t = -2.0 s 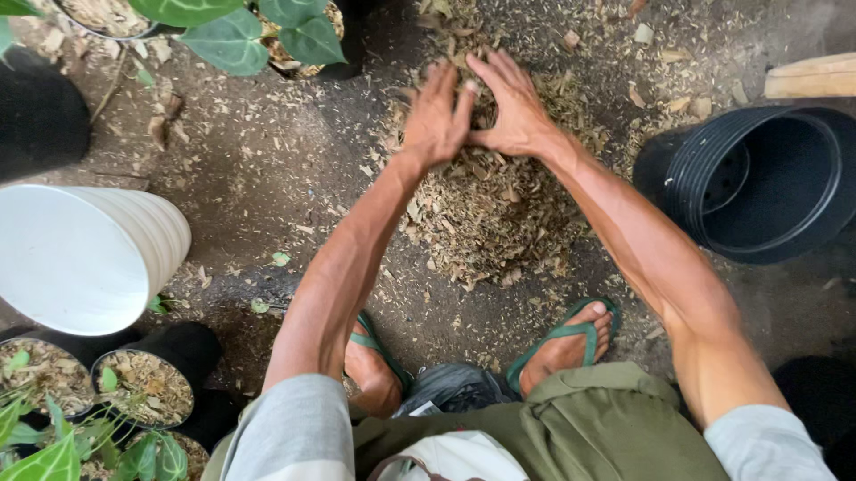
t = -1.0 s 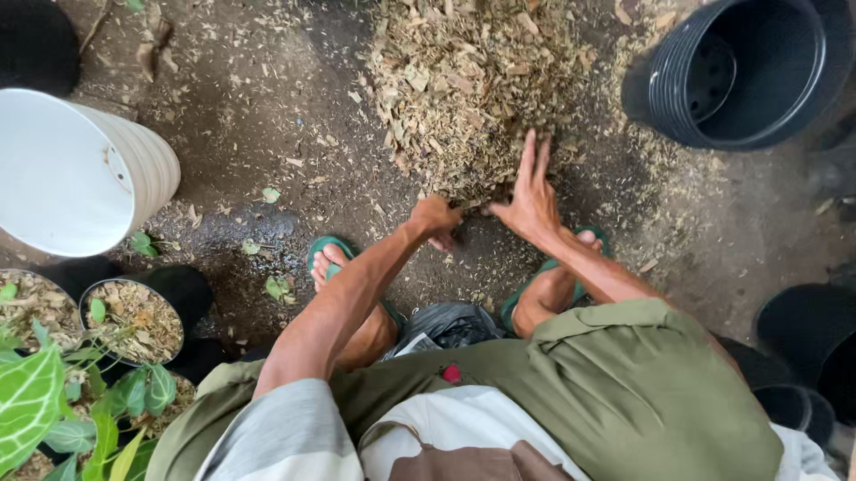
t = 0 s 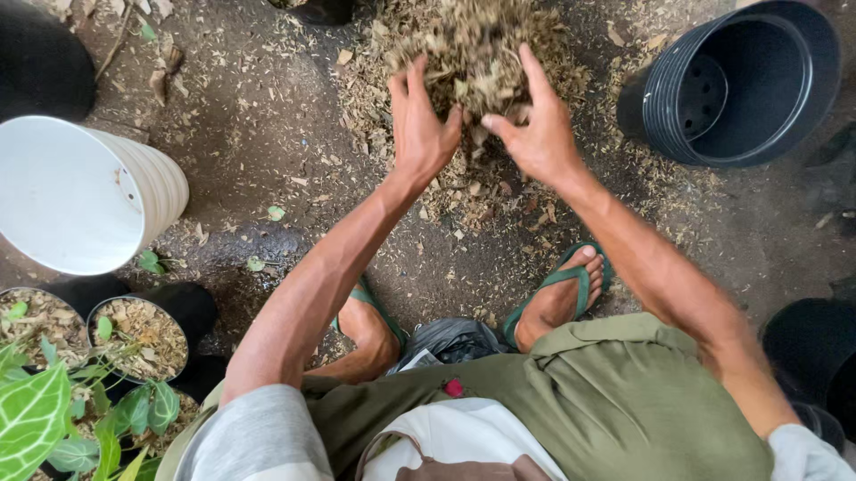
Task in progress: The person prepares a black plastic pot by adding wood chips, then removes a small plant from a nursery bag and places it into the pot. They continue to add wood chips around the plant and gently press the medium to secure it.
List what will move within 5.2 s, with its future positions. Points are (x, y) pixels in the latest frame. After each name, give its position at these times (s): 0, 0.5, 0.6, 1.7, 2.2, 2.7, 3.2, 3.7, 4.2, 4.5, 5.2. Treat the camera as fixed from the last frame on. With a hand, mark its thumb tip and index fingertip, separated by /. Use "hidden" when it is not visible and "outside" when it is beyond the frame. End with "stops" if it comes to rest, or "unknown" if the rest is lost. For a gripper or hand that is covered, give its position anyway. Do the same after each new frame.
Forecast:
black plastic pot: (746, 86) (746, 86) (746, 86) (752, 75) (693, 32) (359, 60) (235, 90) (255, 125) (224, 106) (251, 111) (357, 103)
pile of wood chips: (468, 69) (466, 90) (470, 90) (436, 56) (436, 56) (436, 56) (436, 56) (457, 41) (440, 52) (463, 48) (476, 65)
left hand: (443, 107)/(415, 55) (463, 6)/(455, 31) (499, 10)/(490, 24) (676, 41)/(678, 25) outside (237, 10)/(236, 16) (154, 108)/(167, 99) (203, 159)/(210, 152) (178, 148)/(189, 141) (201, 148)/(210, 141) (324, 135)/(315, 134)
right hand: (495, 121)/(532, 50) (511, 62)/(523, 69) (540, 62)/(549, 55) (818, 100)/(830, 95) (803, 48)/(794, 43) (425, 239)/(393, 219) (372, 170)/(343, 153) (383, 55)/(368, 37) (356, 166)/(349, 145) (330, 116)/(315, 69) (442, 21)/outside

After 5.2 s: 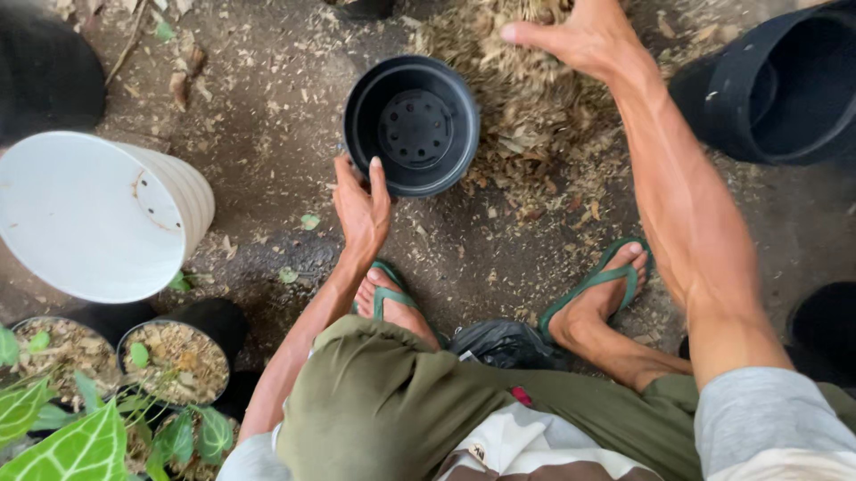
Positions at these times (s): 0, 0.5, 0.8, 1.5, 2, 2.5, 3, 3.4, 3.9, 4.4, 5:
black plastic pot: (411, 126) (420, 125) (420, 125) (420, 125) (410, 113) (430, 102) (420, 127) (413, 128) (402, 121) stops
pile of wood chips: (535, 87) (541, 79) (539, 77) (536, 76) (538, 76) (554, 74) (541, 87) (535, 93) (548, 86) stops
left hand: (378, 161)/(365, 157) (430, 149)/(370, 95) (448, 142)/(390, 75) (366, 117)/(342, 79) (351, 136)/(338, 102) (390, 122)/(354, 78) (392, 143)/(344, 88) (385, 101)/(387, 82) (376, 85)/(390, 84) (444, 140)/(443, 118) (448, 139)/(432, 133)
right hand: (514, 45)/outside (552, 82)/outside (548, 73)/outside (503, 12)/outside (490, 41)/outside (569, 30)/outside (565, 59)/(569, 24) (505, 80)/(494, 47) (433, 104)/(435, 92) (484, 55)/(488, 37) (459, 55)/(457, 48)

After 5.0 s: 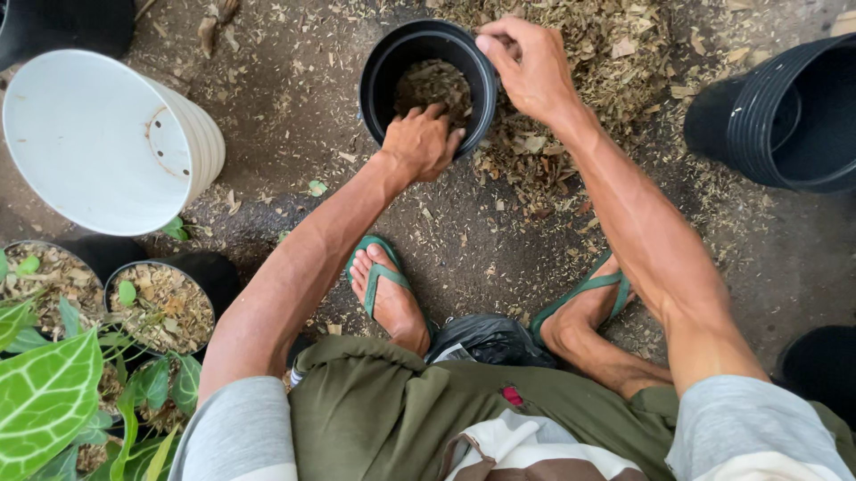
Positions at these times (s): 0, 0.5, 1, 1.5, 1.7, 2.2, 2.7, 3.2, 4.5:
left hand: (464, 127)/(449, 119) (450, 118)/(428, 112) (466, 119)/(447, 111) (416, 52)/(418, 59) (405, 39)/(410, 59) (430, 80)/(426, 85) (452, 87)/(438, 84) (416, 13)/(409, 46) outside
right hand: (488, 42)/(487, 35) (582, 62)/(596, 35) (558, 58)/(571, 38) (515, 53)/(509, 42) (468, 76)/(458, 67) (488, 51)/(467, 40) (485, 61)/(504, 33) outside outside/(651, 21)

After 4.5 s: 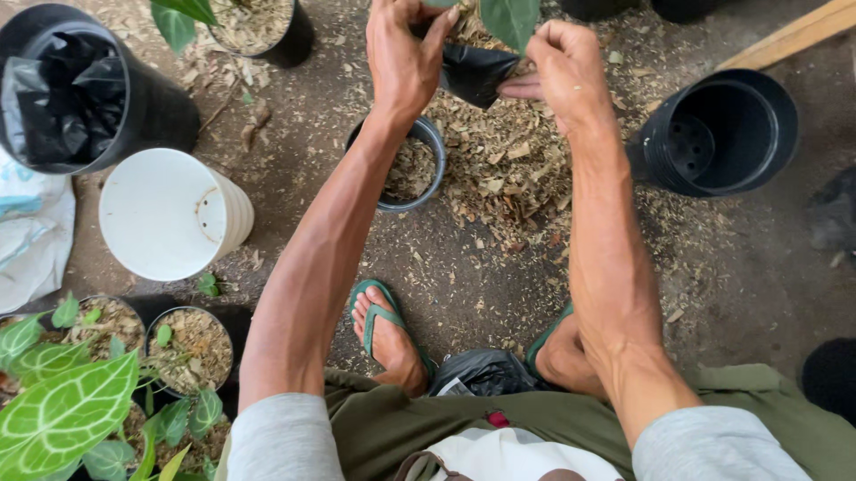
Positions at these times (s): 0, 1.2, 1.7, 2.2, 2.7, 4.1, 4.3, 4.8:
small plant in black nursery bag: (476, 56) (447, 52) (503, 43) (496, 32) (500, 19) (492, 29) (489, 19) (517, 37)
left hand: (451, 8)/(435, 13) (486, 98)/(409, 4) (471, 42)/(466, 3) (527, 54)/(457, 1) (531, 31)/outside (468, 15)/outside (449, 17)/outside (415, 26)/(437, 4)
right hand: (531, 36)/(519, 54) (498, 60)/(496, 79) (484, 106)/(537, 1) (538, 48)/outside (546, 36)/outside (523, 63)/outside (504, 64)/(557, 3) (483, 87)/(568, 12)

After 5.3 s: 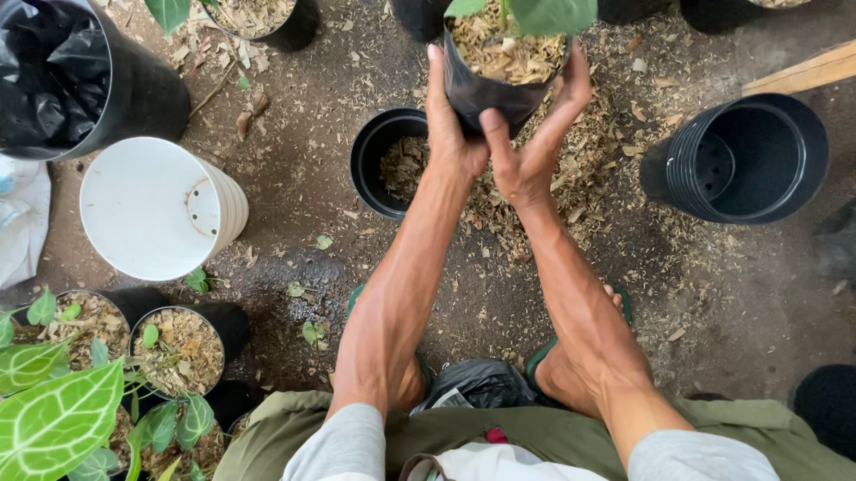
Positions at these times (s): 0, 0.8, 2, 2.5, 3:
small plant in black nursery bag: (506, 64) (487, 59) (605, 51) (604, 54) (587, 61)
left hand: (427, 60)/(472, 47) (417, 34)/(432, 22) (546, 88)/(487, 18) (526, 83)/(470, 44) (542, 51)/(492, 23)
right hand: (488, 119)/(577, 58) (475, 109)/(520, 24) (680, 64)/(643, 17) (672, 70)/(644, 28) (635, 74)/(609, 39)

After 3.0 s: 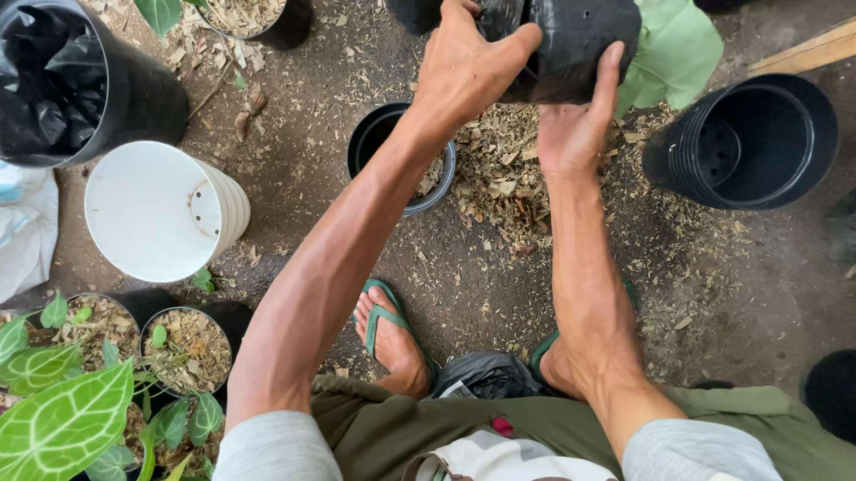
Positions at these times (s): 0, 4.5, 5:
small plant in black nursery bag: (568, 48) (613, 33) (592, 33)
right hand: (618, 59)/(592, 23) (641, 51)/(584, 31) (644, 49)/(594, 37)

